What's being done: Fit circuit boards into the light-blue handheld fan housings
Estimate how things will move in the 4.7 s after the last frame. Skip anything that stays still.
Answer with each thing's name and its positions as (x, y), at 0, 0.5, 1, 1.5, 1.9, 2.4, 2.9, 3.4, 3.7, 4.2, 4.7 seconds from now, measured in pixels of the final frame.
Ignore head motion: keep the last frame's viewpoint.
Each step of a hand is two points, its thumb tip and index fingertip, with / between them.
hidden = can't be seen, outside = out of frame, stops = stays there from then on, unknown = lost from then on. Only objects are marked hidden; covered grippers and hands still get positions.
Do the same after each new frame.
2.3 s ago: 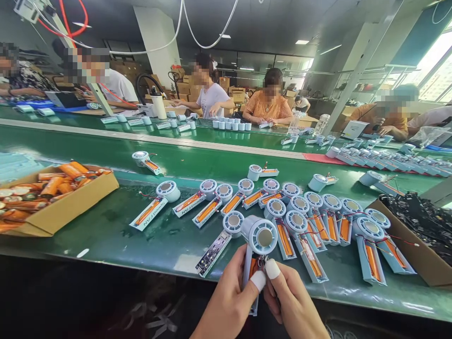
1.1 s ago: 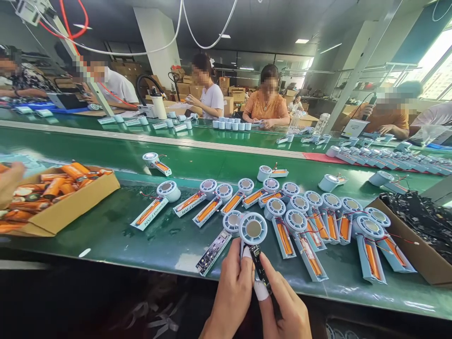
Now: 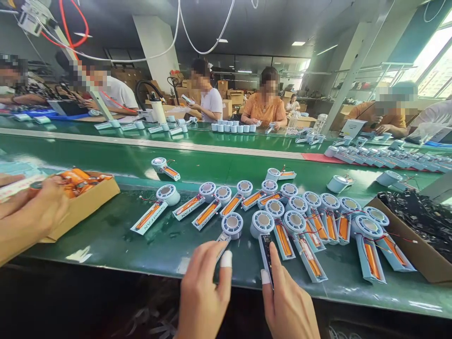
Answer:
light-blue fan housing: (265, 238) (257, 235) (258, 239) (265, 241) (265, 237) (264, 232) (257, 229) (255, 229) (256, 226) (274, 153) (290, 160)
black circuit board: (268, 252) (261, 246) (259, 248) (262, 247) (259, 244) (259, 242) (256, 242) (256, 242) (257, 236) hidden hidden
light-blue fan housing with circuit board: (226, 236) (226, 237) (225, 243) (232, 245) (235, 242) (236, 237) (229, 230) (226, 230) (242, 238) (268, 148) (292, 159)
left hand: (228, 256)/(234, 246) (220, 263)/(225, 251) (219, 265)/(225, 245) (223, 261)/(229, 245) (223, 258)/(229, 245) (221, 258)/(227, 244) (220, 259)/(226, 243) (222, 274)/(226, 245) (182, 250)/(210, 243) (213, 253)/(217, 245) (200, 168)/(193, 162)
right hand: (268, 278)/(274, 244) (268, 273)/(260, 251) (266, 272)/(262, 247) (264, 267)/(258, 245) (260, 267)/(255, 245) (259, 268)/(256, 242) (255, 269)/(258, 240) (240, 271)/(244, 249) (251, 263)/(250, 255) (267, 167)/(269, 162) (319, 161)/(321, 157)

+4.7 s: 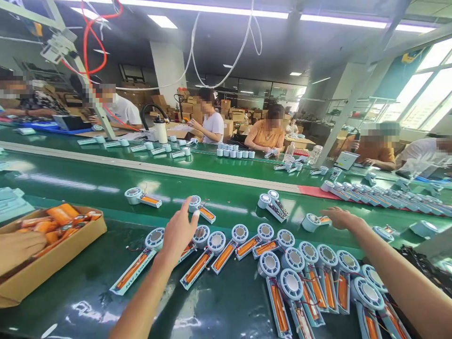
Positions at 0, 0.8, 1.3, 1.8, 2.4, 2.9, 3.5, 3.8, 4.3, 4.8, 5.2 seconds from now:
light-blue fan housing: (201, 208) (217, 245) (225, 296) (224, 309) (224, 309) (224, 309) (217, 323) stops
light-blue fan housing: (316, 222) (278, 257) (255, 304) stops
black circuit board: hidden hidden hidden hidden (206, 332) (206, 315) (188, 330) (189, 329) (198, 334) (203, 334) (203, 335)
left hand: (197, 213)/(191, 204) (222, 258)/(228, 251) (228, 315)/(230, 296) (205, 321)/(206, 301) outside/(213, 315) (215, 318)/(221, 314) (203, 316)/(205, 334) (196, 330)/(201, 331) (201, 334)/outside outside/(214, 331) outside
right hand: (318, 204)/(319, 199) (297, 276)/(296, 275) (327, 323)/(317, 301) unknown

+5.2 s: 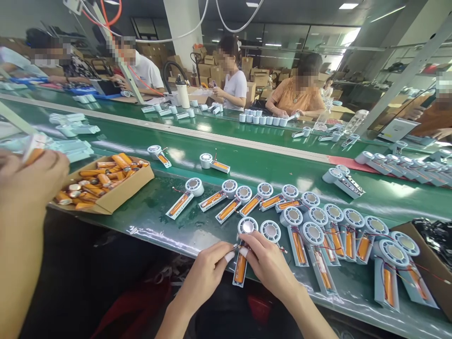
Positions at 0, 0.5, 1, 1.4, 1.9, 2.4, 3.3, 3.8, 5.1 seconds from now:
black circuit board: (234, 249) (235, 244) (235, 249) (232, 249) (232, 247) (235, 245) (230, 250) (231, 249) (227, 254)
left hand: (231, 252)/(240, 256) (233, 248)/(240, 243) (232, 256)/(238, 254) (228, 256)/(234, 252) (228, 255)/(237, 253) (233, 250)/(238, 254) (228, 255)/(229, 241) (226, 260)/(238, 247) (221, 260)/(233, 240)
right hand: (246, 247)/(237, 243) (262, 247)/(255, 235) (260, 245)/(252, 247) (240, 239)/(236, 235) (240, 245)/(236, 247) (245, 250)/(234, 229) (243, 246)/(238, 250) (243, 248)/(240, 255) (248, 254)/(236, 254)

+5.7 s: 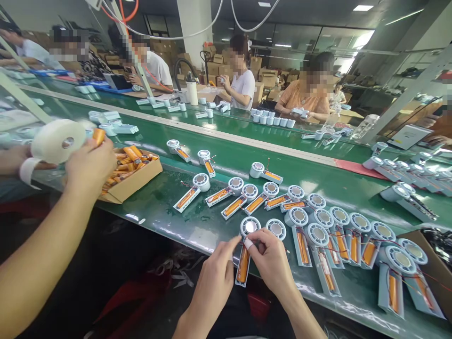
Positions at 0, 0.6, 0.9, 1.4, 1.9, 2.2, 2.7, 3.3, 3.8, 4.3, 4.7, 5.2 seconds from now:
light-blue fan housing: (246, 246) (247, 245) (247, 246) (248, 247) (246, 250) (246, 254) (243, 243) (242, 241) (249, 247) (249, 243) (250, 240) (245, 236)
black circuit board: (236, 248) (238, 245) (236, 246) (238, 243) (266, 274) (273, 281) (273, 250) (263, 245) (256, 267) (258, 258) (261, 256) (248, 262)
left hand: (227, 257)/(240, 238) (231, 258)/(241, 240) (230, 252)/(241, 240) (230, 249)/(244, 241) (249, 253)/(250, 251) (251, 251)/(253, 247) (252, 248)/(244, 236) (242, 241)/(240, 233) (242, 244)/(248, 241) (249, 245)/(249, 237) (248, 238)/(251, 234) (247, 238)/(245, 229)
right hand: (249, 240)/(244, 244) (247, 243)/(243, 251) (247, 241)/(240, 245) (245, 242)/(237, 245) (251, 247)/(249, 249) (258, 252)/(257, 253) (262, 244)/(261, 243) (266, 246)/(262, 250) (246, 256)/(259, 286) (256, 253)/(258, 277) (259, 265)/(258, 243) (248, 278)/(248, 238)

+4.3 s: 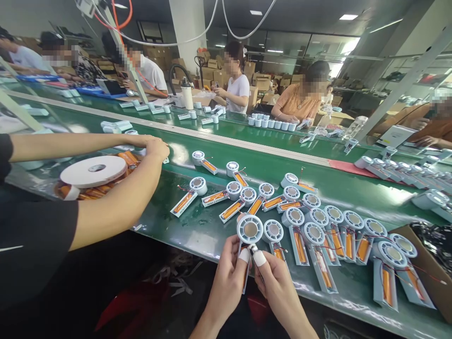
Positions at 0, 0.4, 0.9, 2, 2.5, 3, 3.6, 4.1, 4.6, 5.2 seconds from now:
light-blue fan housing: (247, 245) (248, 241) (244, 237) (249, 232) (248, 229) (251, 227) (250, 215) (250, 219) (249, 223) (248, 226)
black circuit board: (256, 259) (260, 257) (247, 264) (249, 247) (246, 236) hidden hidden hidden (245, 231) (247, 233)
light-blue fan housing: (237, 173) (237, 173) (237, 173) (237, 173) (237, 173) (265, 173) (288, 175) stops
left hand: (247, 246)/(247, 239) (247, 240)/(249, 235) (245, 239)/(243, 231) (253, 239)/(247, 238) (252, 232)/(245, 237) (274, 251)/(264, 226) (262, 237)/(263, 221) unknown
right hand: (254, 254)/(257, 278) (258, 266)/(256, 244) (247, 280)/(246, 240) (254, 278)/(251, 251) outside/(447, 262) (260, 182)/(262, 177) (448, 254)/(437, 248) (420, 234)/(430, 232) (442, 233)/(448, 235) (275, 239)/(270, 229)

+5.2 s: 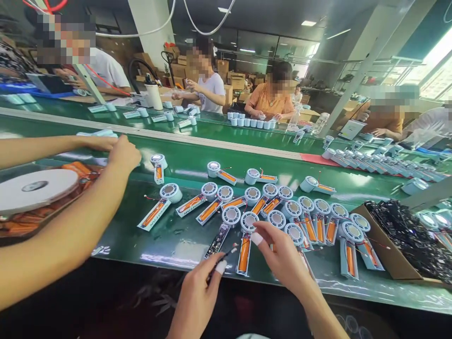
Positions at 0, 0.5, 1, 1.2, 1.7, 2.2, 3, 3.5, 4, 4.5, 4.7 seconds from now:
light-blue fan housing: (246, 238) (246, 238) (246, 238) (246, 238) (246, 238) (246, 238) (251, 253) stops
black circuit board: (223, 259) (226, 258) (227, 249) (232, 251) (238, 248) (237, 260) (235, 255) (233, 248) (237, 254) (237, 260) (238, 259)
left hand: (222, 262)/(229, 255) (230, 263)/(231, 250) (223, 261)/(229, 252) (230, 258)/(236, 249) (244, 247)/(248, 251) (245, 258)/(251, 257) (244, 250)/(248, 253) (240, 248)/(244, 259) (241, 255)/(242, 257) (238, 260)/(245, 258) (238, 261)/(245, 258)
right hand: (251, 239)/(246, 229) (257, 244)/(248, 244) (255, 248)/(251, 253) (257, 246)/(255, 244) (260, 251)/(252, 250) (256, 257)/(249, 257) (254, 253)/(249, 245) (253, 252)/(244, 254) (254, 250)/(248, 255) stops

